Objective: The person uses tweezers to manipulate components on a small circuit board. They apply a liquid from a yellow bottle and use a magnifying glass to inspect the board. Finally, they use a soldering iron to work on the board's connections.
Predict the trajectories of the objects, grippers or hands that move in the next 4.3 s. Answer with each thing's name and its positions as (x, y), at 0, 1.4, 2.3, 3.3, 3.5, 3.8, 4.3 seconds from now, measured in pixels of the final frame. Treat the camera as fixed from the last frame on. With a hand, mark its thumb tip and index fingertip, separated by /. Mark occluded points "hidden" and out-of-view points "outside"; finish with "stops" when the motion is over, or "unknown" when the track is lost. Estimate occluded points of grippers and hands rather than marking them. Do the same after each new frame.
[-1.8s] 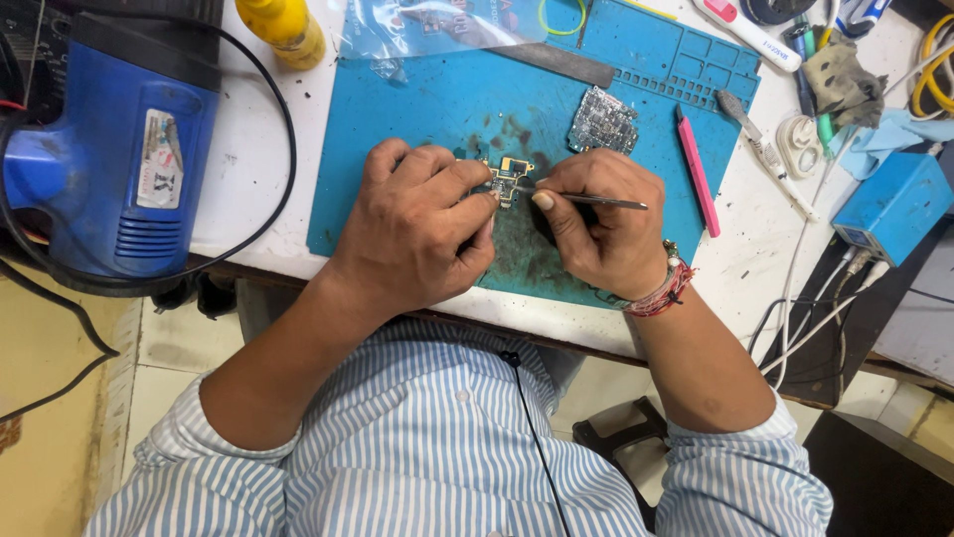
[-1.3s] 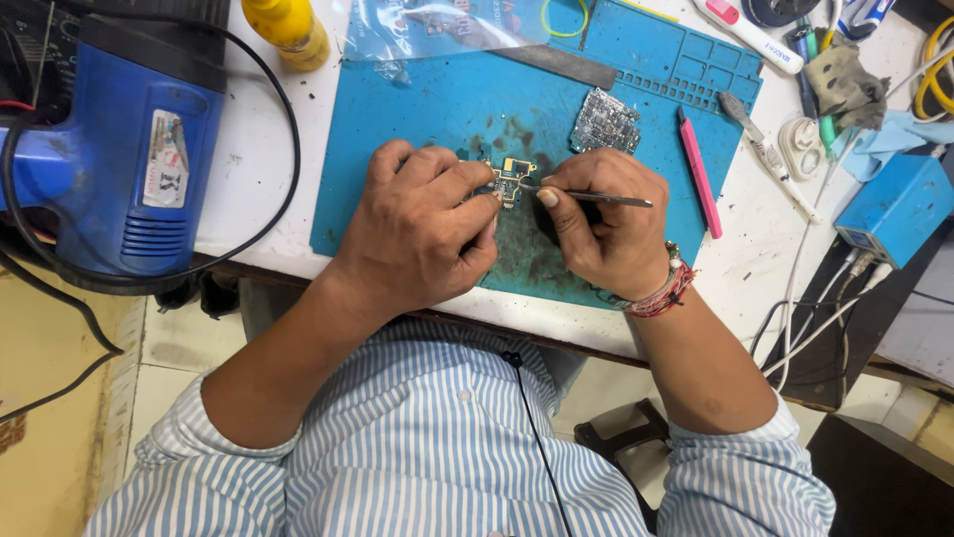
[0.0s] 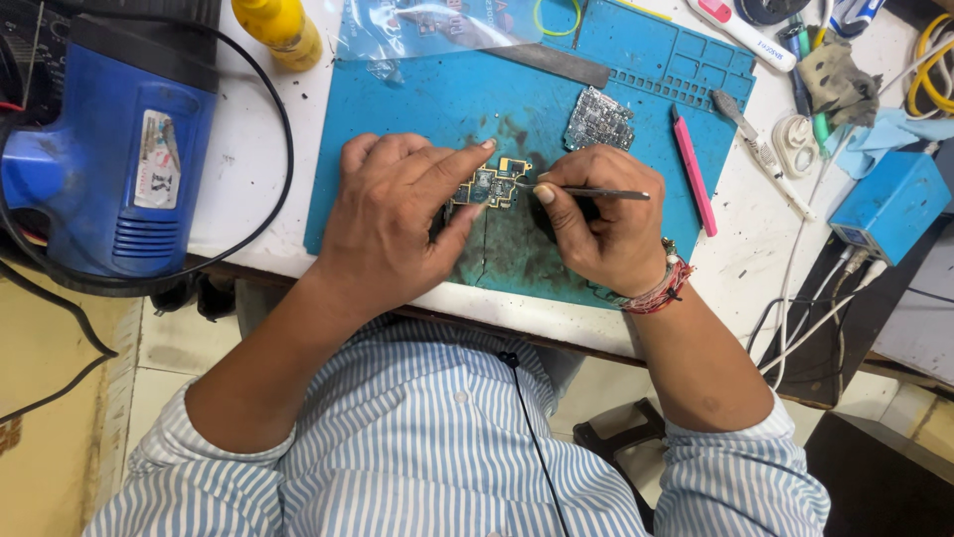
left hand: (473, 211)/(484, 145) (475, 210)/(482, 155) (473, 209)/(484, 194) (479, 207)/(476, 185) (478, 208)/(475, 186) (481, 209)/(475, 193) (481, 211)/(476, 176)
right hand: (536, 185)/(549, 185) (542, 185)/(556, 190) (530, 212)/(536, 195) (537, 204)/(539, 188) (531, 206)/(533, 188) (532, 206)/(532, 191) (550, 175)/(565, 172)

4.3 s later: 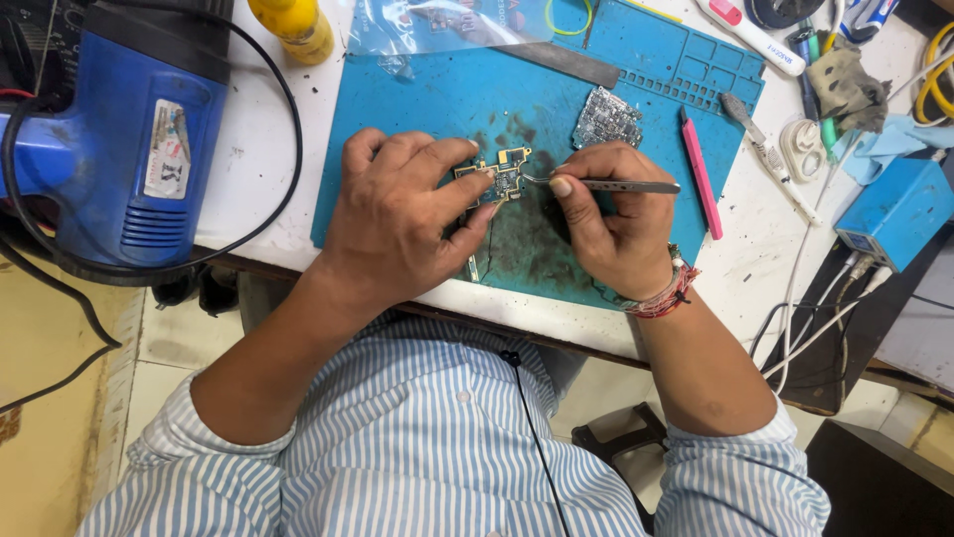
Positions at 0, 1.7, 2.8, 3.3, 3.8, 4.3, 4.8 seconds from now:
curved metal tweezers: (602, 185) (583, 195) (587, 193) (580, 195) (577, 194) stops
right hand: (557, 176)/(572, 174) (534, 185)/(549, 182) (538, 182)/(551, 180) (534, 184)/(550, 179) (533, 183)/(546, 176) stops

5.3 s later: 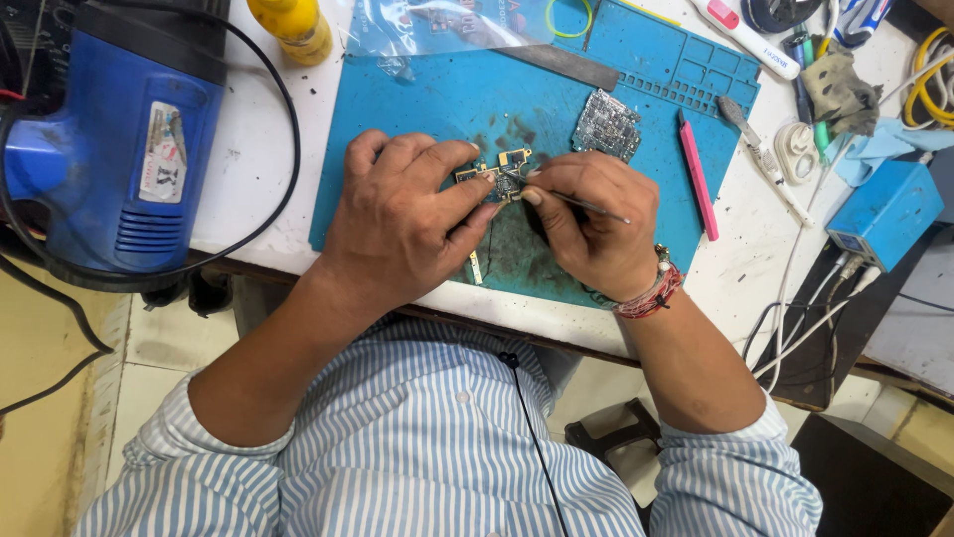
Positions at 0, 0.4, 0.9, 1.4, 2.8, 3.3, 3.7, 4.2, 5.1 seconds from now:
right hand: (533, 182)/(543, 178) (529, 182)/(544, 178) (529, 183)/(542, 178) (530, 184)/(542, 178) (531, 183)/(540, 179) (530, 185)/(540, 180) (529, 186)/(539, 181) (539, 183)/(549, 181) (527, 205)/(537, 195)

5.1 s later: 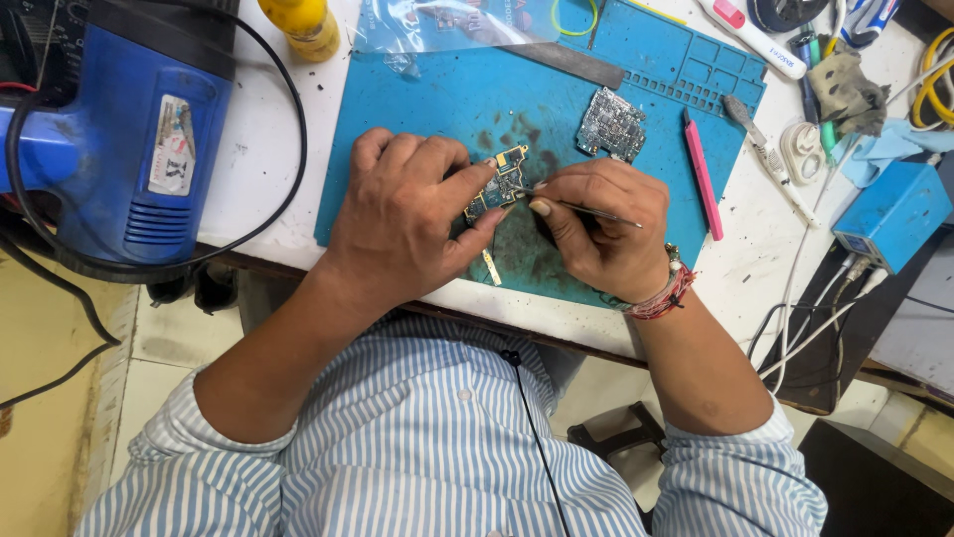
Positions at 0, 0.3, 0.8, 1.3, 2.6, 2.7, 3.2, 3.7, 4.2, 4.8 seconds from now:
curved metal tweezers: (581, 209) (579, 212) (581, 205) (578, 211) (571, 223) (571, 223) (570, 222) (565, 229) stops

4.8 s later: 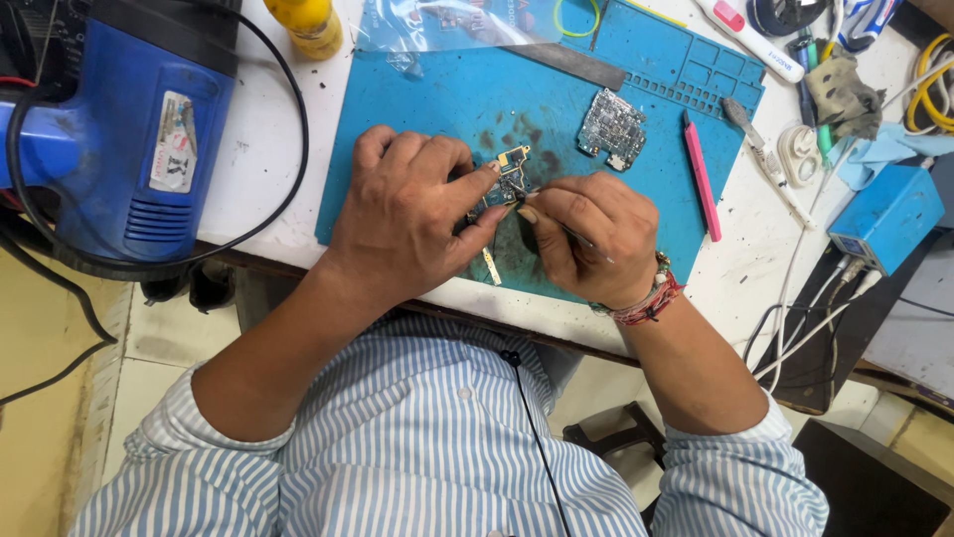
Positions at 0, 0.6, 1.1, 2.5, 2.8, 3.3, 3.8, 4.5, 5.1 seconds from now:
curved metal tweezers: (565, 227) (568, 232) (567, 232) (641, 190) (634, 184) stops
small white magnifying loupe: (799, 154) (799, 154) (799, 154) (799, 154) (799, 154) (797, 147) (690, 150) (520, 219) (514, 223)
left hand: (496, 215)/(490, 175) (497, 215)/(490, 175) (496, 214)/(489, 176) (496, 220)/(490, 180) (499, 219)/(490, 176) (499, 218)/(492, 173) (505, 223)/(497, 167) (474, 226)/(490, 182) (511, 262)/(520, 183)
right hand: (532, 204)/(538, 199) (531, 208)/(536, 201) (534, 207)/(540, 203) (591, 169)/(604, 172) (693, 185)/(696, 152) (791, 150)/(828, 138) (727, 148)/(722, 128) (525, 237)/(520, 215) (513, 261)/(510, 238)

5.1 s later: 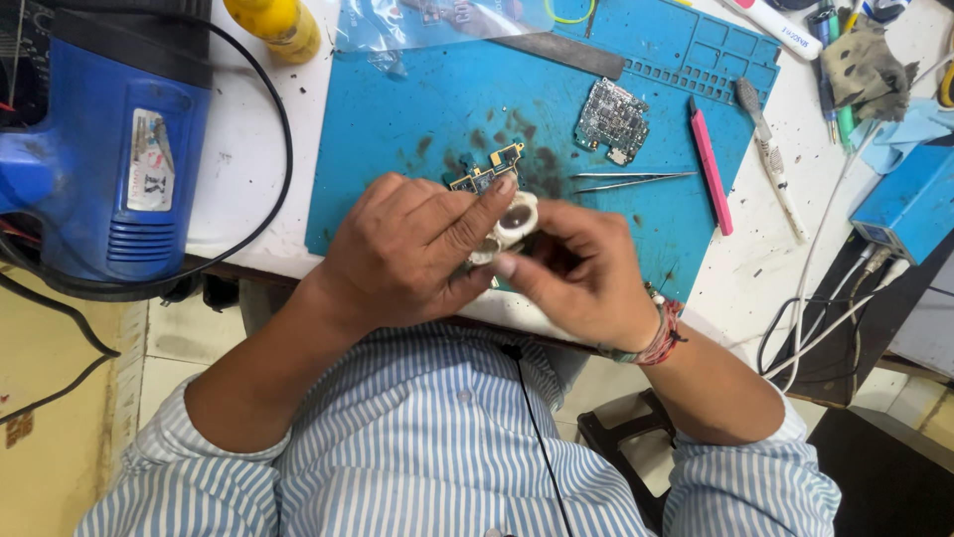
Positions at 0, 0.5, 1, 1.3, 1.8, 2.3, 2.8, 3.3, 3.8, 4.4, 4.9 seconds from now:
curved metal tweezers: (637, 179) (640, 177) (684, 190) (677, 199) (584, 227) (593, 227) (597, 227) (594, 227) (588, 229) stops
small white magnifying loupe: (502, 228) (481, 186) (413, 158) (424, 167) (488, 195) (489, 188) (488, 181) stops
left hand: (506, 262)/(512, 182) (475, 215)/(473, 147) (415, 199)/(394, 128) (438, 201)/(412, 142) (491, 238)/(488, 177) (494, 243)/(488, 187) stops
right hand: (508, 260)/(505, 236) (643, 204)/(667, 165) (690, 202)/(709, 182) (642, 192)/(652, 178) (555, 214)/(556, 192) (563, 220)/(558, 207) (567, 225)/(577, 211) (563, 227)/(576, 219) (557, 233)/(567, 218) stops

